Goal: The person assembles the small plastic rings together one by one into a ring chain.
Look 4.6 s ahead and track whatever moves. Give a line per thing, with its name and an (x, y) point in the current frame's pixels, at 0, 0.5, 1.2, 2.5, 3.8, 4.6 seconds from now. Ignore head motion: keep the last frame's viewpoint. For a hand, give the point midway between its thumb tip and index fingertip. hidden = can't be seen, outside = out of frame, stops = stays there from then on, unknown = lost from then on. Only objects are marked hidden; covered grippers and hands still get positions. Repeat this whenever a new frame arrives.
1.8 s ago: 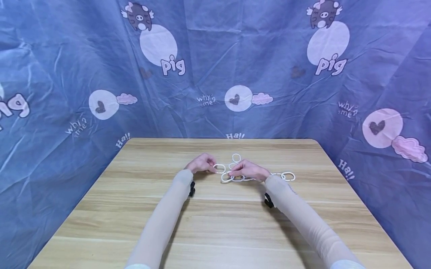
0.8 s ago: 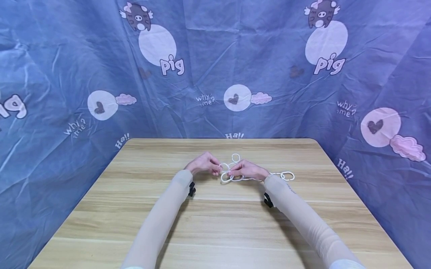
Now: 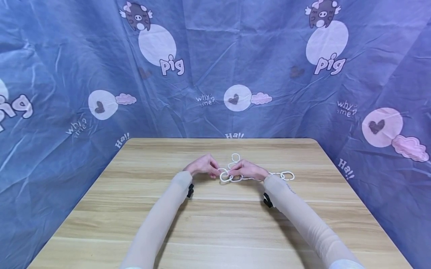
white plastic ring: (222, 172) (219, 174) (218, 174) (224, 177) (225, 179) (226, 180)
white plastic ring: (233, 166) (233, 166) (233, 166) (233, 166) (224, 168) (224, 171)

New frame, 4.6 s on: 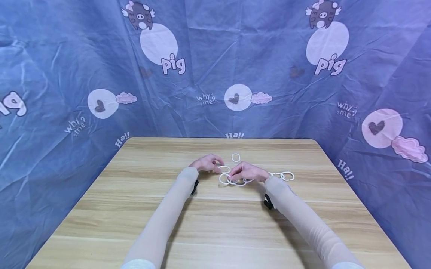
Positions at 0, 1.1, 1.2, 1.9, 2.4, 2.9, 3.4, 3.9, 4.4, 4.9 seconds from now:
white plastic ring: (224, 170) (219, 170) (218, 169) (213, 166) (215, 170) (217, 171) (218, 171) (213, 175) stops
left hand: (227, 170) (220, 171) (218, 170) (213, 171) (214, 176) (217, 177) (217, 176) (216, 177) stops
right hand: (233, 181) (232, 180) (233, 180) (233, 178) (232, 176) (231, 176) (231, 177) (229, 178) (223, 177) (224, 184)

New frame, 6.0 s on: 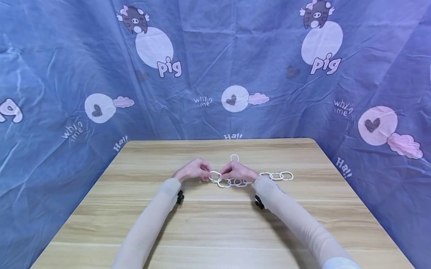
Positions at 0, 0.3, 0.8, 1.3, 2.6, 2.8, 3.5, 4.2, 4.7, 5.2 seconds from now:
white plastic ring: (215, 177) (217, 177) (221, 178) stops
white plastic ring: (234, 158) (234, 158) (234, 158) (234, 158) (221, 165) (221, 165) (219, 167) (213, 170) (210, 174) (210, 174)
left hand: (215, 177) (218, 176) (222, 170) (229, 166) (224, 166) (226, 166) (224, 168) (219, 168) (214, 173) (212, 173)

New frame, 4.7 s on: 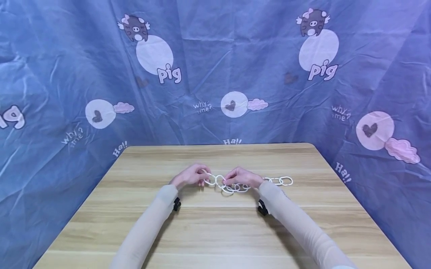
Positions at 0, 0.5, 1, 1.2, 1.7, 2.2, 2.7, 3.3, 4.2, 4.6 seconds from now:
white plastic ring chain: (251, 186) (251, 186) (251, 186) (251, 186) (251, 186) (251, 186) (251, 186) (251, 185) (247, 185) (242, 184)
white plastic ring: (227, 190) (227, 189) (227, 188) (226, 188) (227, 189) (226, 190) (226, 190) (223, 189) (211, 184) (209, 184)
white plastic ring: (221, 182) (221, 181) (221, 180) (220, 180) (220, 180) (219, 182) (218, 184) (212, 187) (201, 182) (198, 181)
white plastic ring: (209, 179) (209, 179) (210, 183) (212, 184) (213, 186) (214, 187) (210, 184) (202, 181) (191, 178) (188, 177)
left hand: (213, 178) (212, 178) (213, 182) (214, 183) (217, 185) (218, 186) (213, 182) (204, 179) (191, 176) (189, 176)
right hand: (227, 185) (227, 184) (227, 183) (227, 183) (227, 183) (226, 185) (227, 185) (243, 179) (286, 178) (291, 181)

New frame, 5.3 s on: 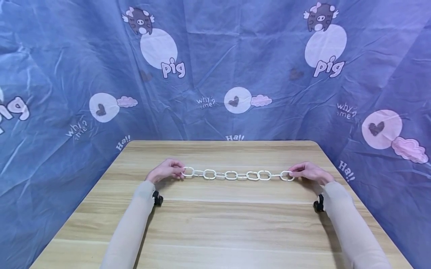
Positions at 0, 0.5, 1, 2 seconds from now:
right hand: (295, 176) (292, 172) (289, 170) (289, 167)

